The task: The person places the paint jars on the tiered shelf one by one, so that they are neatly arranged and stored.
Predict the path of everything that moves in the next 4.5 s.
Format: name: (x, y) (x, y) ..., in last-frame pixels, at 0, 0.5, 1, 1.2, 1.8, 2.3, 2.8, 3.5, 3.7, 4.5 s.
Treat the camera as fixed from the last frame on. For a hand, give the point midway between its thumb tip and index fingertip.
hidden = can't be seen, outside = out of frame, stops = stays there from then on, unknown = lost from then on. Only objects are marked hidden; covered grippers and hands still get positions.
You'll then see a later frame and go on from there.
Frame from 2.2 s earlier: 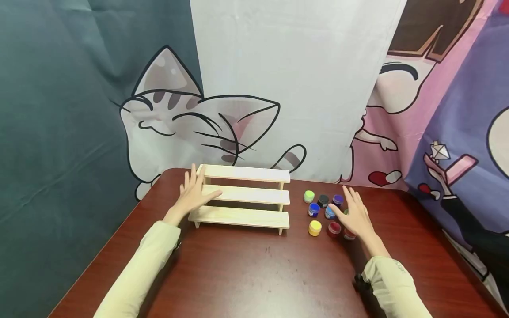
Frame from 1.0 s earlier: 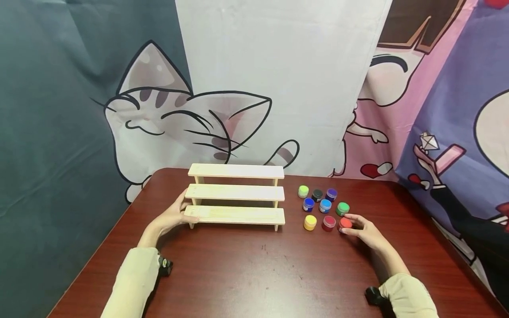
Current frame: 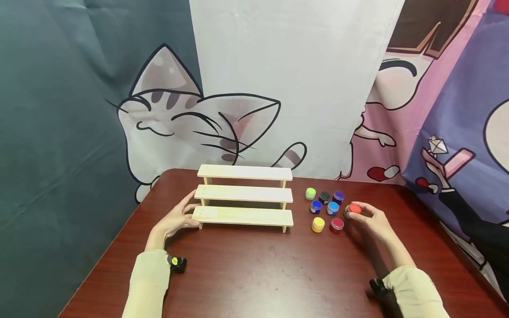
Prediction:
bright red paint jar: (353, 210) (326, 187) (289, 171) (275, 168) (234, 162) (217, 168) stops
right hand: (351, 208) (323, 184) (286, 169) (271, 167) (230, 160) (213, 165) (213, 163) (251, 164) (272, 168) (337, 192)

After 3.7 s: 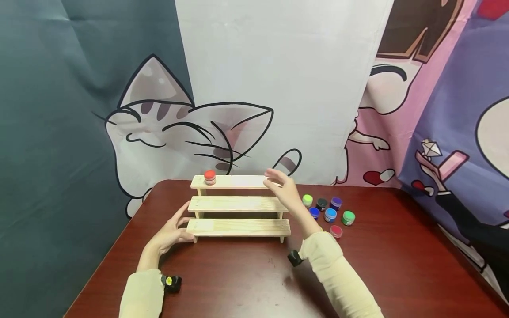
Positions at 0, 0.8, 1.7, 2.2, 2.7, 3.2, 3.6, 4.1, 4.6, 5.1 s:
dark crimson paint jar: (336, 232) (336, 232) (336, 232) (336, 232) (336, 233) (337, 230) (338, 224) (335, 212) (307, 189) (271, 176)
right hand: (266, 175) (333, 198) (343, 216) (335, 226) (332, 230) (334, 227) (335, 221) (331, 210) (303, 187) (267, 173)

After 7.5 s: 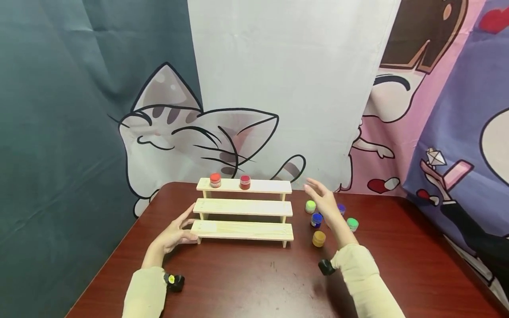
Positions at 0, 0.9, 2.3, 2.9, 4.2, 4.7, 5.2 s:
yellow paint jar: (319, 238) (319, 238) (319, 238) (316, 219) (276, 183) stops
right hand: (305, 182) (336, 212) (317, 236) (314, 217) (273, 180) (273, 180) (280, 179)

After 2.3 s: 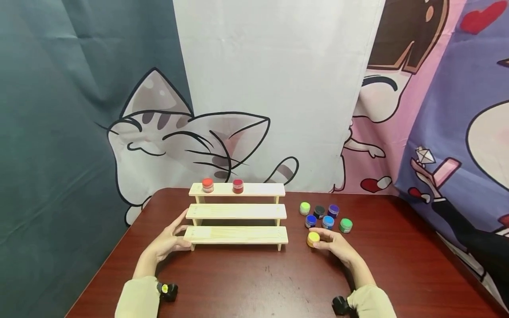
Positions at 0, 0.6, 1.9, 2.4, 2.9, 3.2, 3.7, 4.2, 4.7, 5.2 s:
yellow paint jar: (313, 239) (310, 221) (269, 186) stops
right hand: (311, 238) (308, 218) (266, 183) (266, 183) (273, 181) (287, 179) (319, 193) (348, 204) (348, 216) (343, 224)

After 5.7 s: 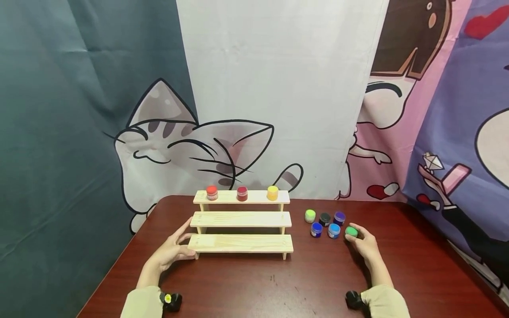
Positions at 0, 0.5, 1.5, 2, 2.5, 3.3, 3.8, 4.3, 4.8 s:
green paint jar: (351, 233) (351, 234) (352, 232) (354, 229) (350, 223) (335, 212) (327, 214) (314, 210) (303, 205)
right hand: (350, 232) (349, 231) (351, 229) (353, 225) (349, 219) (334, 208) (325, 209) (313, 206) (302, 201)

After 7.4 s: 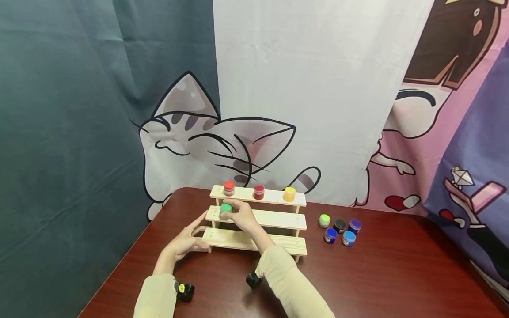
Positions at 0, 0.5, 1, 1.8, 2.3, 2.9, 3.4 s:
right hand: (220, 209) (218, 210) (218, 209) (251, 208) (296, 202) (332, 206) (341, 215)

